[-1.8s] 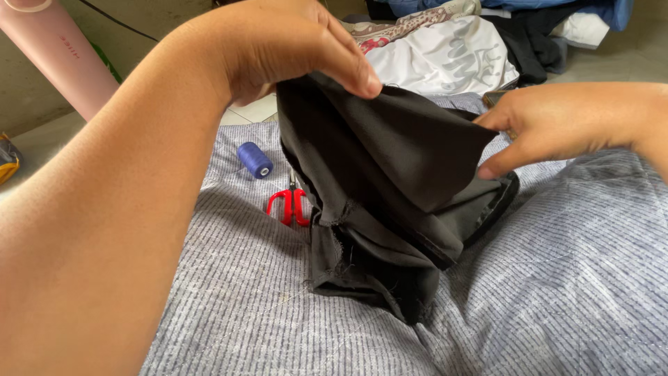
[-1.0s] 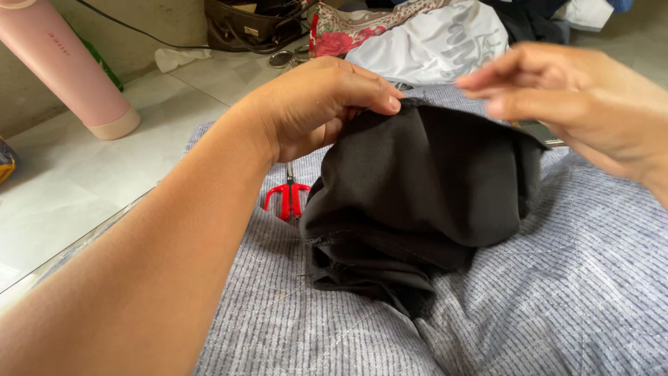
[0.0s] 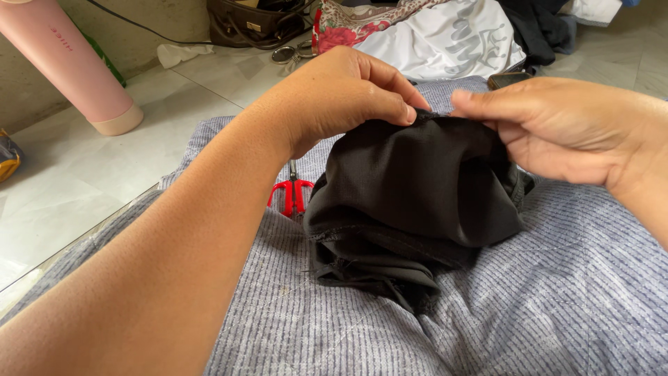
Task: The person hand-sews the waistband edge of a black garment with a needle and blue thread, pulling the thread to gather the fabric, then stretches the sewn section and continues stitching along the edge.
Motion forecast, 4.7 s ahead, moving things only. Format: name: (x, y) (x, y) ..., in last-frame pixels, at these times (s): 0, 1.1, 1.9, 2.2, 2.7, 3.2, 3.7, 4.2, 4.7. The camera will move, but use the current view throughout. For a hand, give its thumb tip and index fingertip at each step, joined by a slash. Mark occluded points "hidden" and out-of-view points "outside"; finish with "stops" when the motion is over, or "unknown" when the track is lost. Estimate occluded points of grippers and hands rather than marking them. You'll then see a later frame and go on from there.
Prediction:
left hand: (402, 121)/(420, 111) (402, 90)/(431, 78) (432, 132)/(415, 128) (432, 127)/(415, 123) (430, 125)/(413, 123) (430, 130)/(413, 128) (432, 130)/(429, 120) (445, 126)/(438, 118) (436, 126)/(444, 130)
right hand: (464, 96)/(449, 123) (460, 116)/(452, 127) (473, 118)/(462, 127) (472, 114)/(466, 128) (471, 114)/(468, 127) (471, 115)/(463, 130) (471, 110)/(466, 126) (473, 115)/(467, 134) (490, 133)/(473, 109)

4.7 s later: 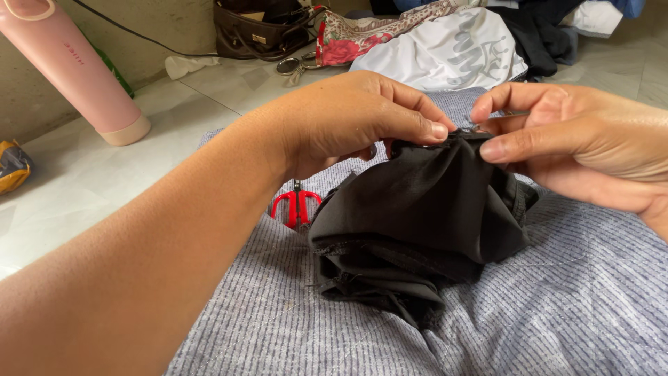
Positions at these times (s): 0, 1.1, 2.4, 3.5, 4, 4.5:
sewing needle with blue thread: hidden hidden (422, 145) (427, 160) (429, 151) (421, 165)
left hand: (441, 137)/(448, 141) (428, 142)/(441, 146) (417, 140)/(442, 141) (421, 158)/(419, 167) (427, 143)/(439, 153) (416, 156)/(406, 169)
right hand: (494, 144)/(477, 119) (478, 130)/(462, 149) (468, 136)/(453, 151) (450, 154)/(439, 163) (466, 144)/(456, 161) (457, 153)/(446, 166)

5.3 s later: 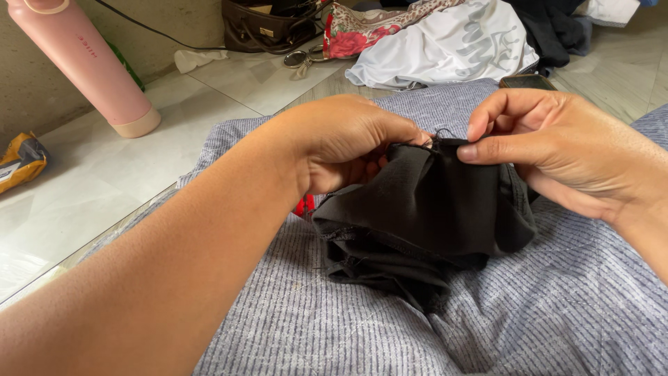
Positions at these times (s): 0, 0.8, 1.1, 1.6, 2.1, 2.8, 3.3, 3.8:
sewing needle with blue thread: (431, 142) (438, 139) (438, 138) (448, 139) (448, 140) (452, 131) (455, 128) (438, 150)
left hand: (427, 137)/(417, 148) (429, 136)/(423, 152) (426, 134)/(430, 149) (432, 139)/(443, 147) (426, 148)/(443, 148) (438, 135)/(442, 141) (445, 132)/(428, 139) (428, 151)/(410, 164)
right hand: (474, 149)/(474, 136) (465, 139)/(452, 153) (468, 138)/(455, 152) (468, 140)/(461, 153) (481, 139)/(466, 148) (483, 130)/(468, 145) (488, 130)/(477, 145) (465, 148)/(453, 154)

